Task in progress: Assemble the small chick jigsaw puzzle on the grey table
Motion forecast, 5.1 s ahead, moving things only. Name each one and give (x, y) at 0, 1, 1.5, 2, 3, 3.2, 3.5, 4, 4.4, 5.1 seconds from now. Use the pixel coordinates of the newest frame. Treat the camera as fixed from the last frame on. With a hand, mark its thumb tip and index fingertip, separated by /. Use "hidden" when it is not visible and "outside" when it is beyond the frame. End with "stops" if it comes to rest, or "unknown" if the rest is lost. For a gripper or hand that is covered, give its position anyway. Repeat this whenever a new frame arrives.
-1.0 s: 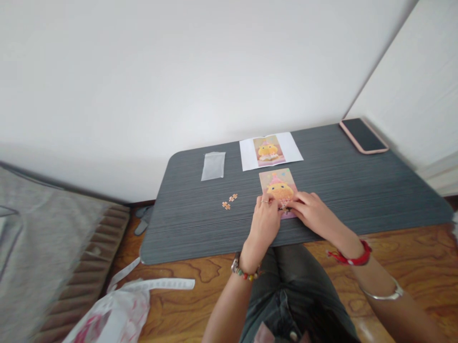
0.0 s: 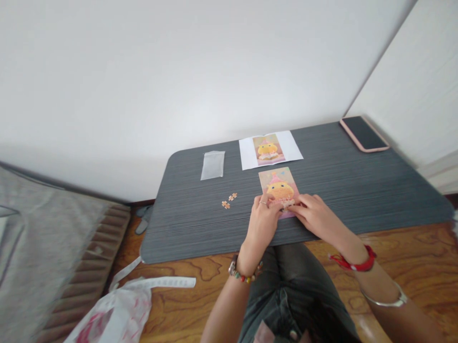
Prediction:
orange-brown puzzle piece: (225, 204) (225, 204) (226, 205) (229, 209) (238, 216) (238, 215) (247, 212) (279, 208) stops
left hand: (279, 211)/(284, 208) (257, 215)/(262, 208) (224, 213)/(225, 206) (226, 211)/(229, 208) (230, 217)/(233, 218) (230, 217)/(233, 217) (239, 213)/(243, 215) (273, 210)/(276, 212) (271, 210)/(274, 211) (266, 213)/(278, 210)
right hand: (292, 211)/(287, 212) (295, 217)/(287, 217) (243, 211)/(240, 210) (235, 209)/(235, 211) (246, 211)/(245, 214) (246, 211)/(245, 213) (254, 210)/(254, 212) (288, 208)/(287, 211) stops

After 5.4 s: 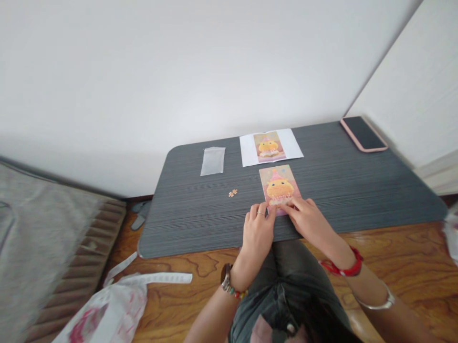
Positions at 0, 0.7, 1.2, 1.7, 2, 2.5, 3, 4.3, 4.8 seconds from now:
left hand: (269, 216)/(276, 208) (265, 220)/(275, 208) (264, 218)/(274, 207) (272, 211)/(276, 204) (272, 212)/(276, 205) (269, 209)/(265, 193) (271, 208)/(276, 203) stops

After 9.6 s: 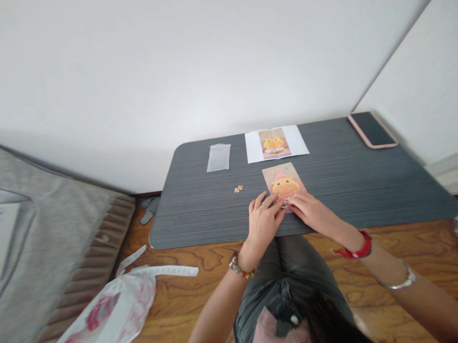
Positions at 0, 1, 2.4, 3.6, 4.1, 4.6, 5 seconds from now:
pink puzzle corner section: hidden hidden hidden hidden (277, 213) (284, 212) (287, 209)
left hand: (283, 210)/(284, 201) (288, 209)/(287, 200) (290, 209)/(292, 198) (299, 218)/(303, 210) (274, 220)/(274, 209) (286, 214)/(286, 209) (290, 213)/(288, 211)
right hand: (290, 206)/(285, 208) (289, 206)/(283, 207) (304, 207)/(293, 200) (314, 210)/(304, 207) (306, 213)/(299, 207) (298, 212)/(292, 210) (299, 213)/(292, 212)

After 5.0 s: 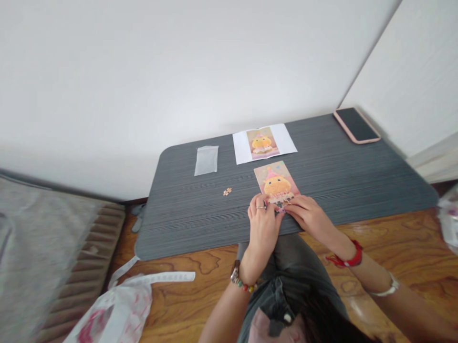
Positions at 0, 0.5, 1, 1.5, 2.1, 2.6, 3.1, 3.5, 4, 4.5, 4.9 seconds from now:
orange-brown puzzle piece: hidden hidden hidden (260, 206) (244, 198) (235, 194) stops
pink puzzle corner section: (277, 210) (277, 209) (275, 212) (265, 215) (265, 215) (265, 215) (265, 215) (267, 213) (272, 212) stops
left hand: (280, 214)/(278, 211) (279, 213)/(277, 210) (278, 214)/(277, 205) (252, 206)/(257, 203) (238, 203)/(240, 200) (229, 198)/(230, 196) (251, 219)/(247, 209) (267, 218)/(265, 212) (271, 216)/(269, 210) stops
right hand: (288, 213)/(282, 212) (288, 216)/(281, 212) (289, 212)/(282, 212) (267, 210)/(264, 215) (247, 200)/(248, 200) (235, 193)/(241, 194) (278, 205)/(274, 205) (292, 217)/(286, 213) (285, 217)/(278, 214) (281, 213)/(277, 214) (282, 217)/(276, 215)

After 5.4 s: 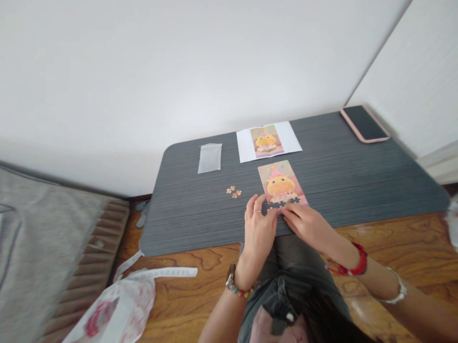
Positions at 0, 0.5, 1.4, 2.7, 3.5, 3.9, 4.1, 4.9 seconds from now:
orange-brown puzzle piece: (236, 193) (236, 193) (236, 193) (236, 193) (236, 193) (237, 193) (237, 195) (266, 204)
left hand: (273, 214)/(279, 213) (274, 215)/(279, 215) (276, 213)/(279, 211) (270, 207)/(270, 206) (269, 212)/(274, 206) (248, 206)/(247, 197) (231, 200)/(232, 198) (256, 206)/(259, 207)
right hand: (287, 217)/(279, 216) (288, 222)/(278, 217) (303, 206)/(296, 206) (280, 211)/(273, 208) (281, 212)/(274, 208) (298, 203)/(293, 191) (297, 204)/(294, 193) (271, 207)/(265, 201)

